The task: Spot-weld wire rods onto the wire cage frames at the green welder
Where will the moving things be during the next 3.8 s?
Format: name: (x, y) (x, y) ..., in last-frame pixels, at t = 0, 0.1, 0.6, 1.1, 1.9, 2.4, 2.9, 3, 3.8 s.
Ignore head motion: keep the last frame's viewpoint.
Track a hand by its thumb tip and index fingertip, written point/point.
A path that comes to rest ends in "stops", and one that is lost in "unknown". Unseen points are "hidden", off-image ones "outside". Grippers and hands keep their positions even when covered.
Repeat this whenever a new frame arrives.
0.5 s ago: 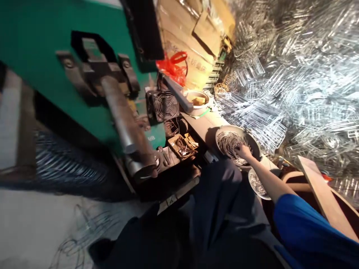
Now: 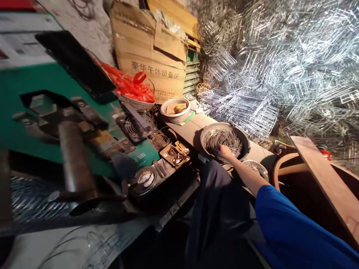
wire cage frame: hidden hidden (134, 232) (136, 232) (133, 225) (130, 217) (129, 211) (130, 212) (129, 205)
thin bent wire rod: hidden hidden (205, 135) (152, 192) (147, 206) (143, 202) (138, 201) (138, 199) (137, 195)
right hand: (217, 150)/(218, 149) (218, 146)/(218, 145) (211, 138)/(213, 143) (168, 176)/(180, 178) (157, 190)/(176, 184) (150, 188)/(168, 182) (149, 182)/(166, 177) (150, 181)/(167, 176) (147, 176)/(165, 172)

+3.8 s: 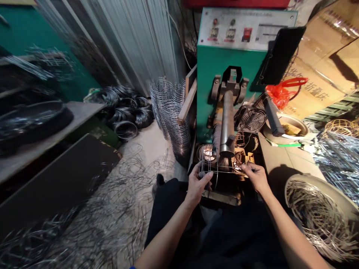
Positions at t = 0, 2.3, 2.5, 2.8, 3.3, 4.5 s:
wire cage frame: (218, 169) hidden (217, 181) (221, 183) (217, 178) (218, 174)
thin bent wire rod: hidden hidden (318, 173) (253, 176) (235, 176) (231, 169)

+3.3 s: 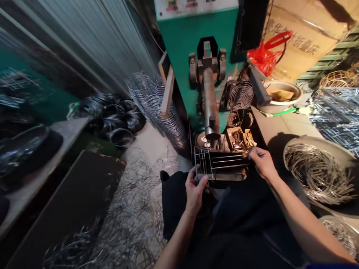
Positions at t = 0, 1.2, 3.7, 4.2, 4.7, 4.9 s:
wire cage frame: (213, 161) (214, 157) hidden hidden (232, 185) (229, 180)
thin bent wire rod: (230, 155) (225, 149) hidden hidden hidden hidden
left hand: (206, 176)/(197, 166) (207, 167)/(199, 158) unknown
right hand: (248, 152)/(254, 159) (240, 144)/(246, 151) unknown

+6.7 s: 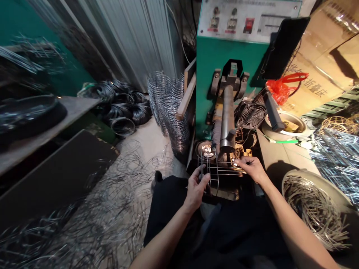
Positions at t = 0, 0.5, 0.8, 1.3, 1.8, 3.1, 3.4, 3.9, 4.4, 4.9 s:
wire cage frame: (218, 170) (218, 169) (219, 169) (219, 170) (218, 165) (236, 231) (219, 231) (221, 225) (223, 221) (224, 219)
left hand: (209, 174)/(205, 166) (210, 170)/(207, 163) (210, 171)/(207, 163) (210, 171)/(207, 164) (210, 166)/(207, 160) (204, 227)/(204, 222) (210, 188)/(212, 182) (209, 177)/(212, 175) (209, 168)/(209, 173) (208, 165)/(208, 171)
right hand: (235, 161)/(248, 168) (236, 157)/(249, 166) (241, 160)/(247, 163) (238, 165)/(244, 173) (235, 161)/(243, 169) (252, 191)/(247, 192) (228, 192)/(226, 184) (232, 182)/(229, 175) (232, 172)/(229, 172) (232, 168)/(229, 168)

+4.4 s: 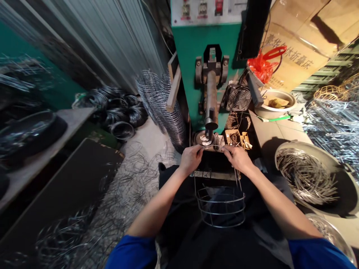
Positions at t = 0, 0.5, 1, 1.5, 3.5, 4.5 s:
wire cage frame: (219, 190) (219, 187) (220, 187) (219, 186) (217, 190) (223, 214)
metal cutting pliers: hidden hidden hidden hidden (300, 222) (236, 186)
left hand: (202, 149)/(203, 154) (201, 146)/(201, 152) (201, 145)/(201, 151) (201, 145)/(200, 151) (212, 168)/(210, 174) (222, 184)/(220, 191)
right hand: (223, 150)/(221, 151) (223, 145)/(221, 147) (223, 145)/(220, 147) (221, 144)/(220, 147) (301, 231)/(294, 222) (234, 192)/(232, 193)

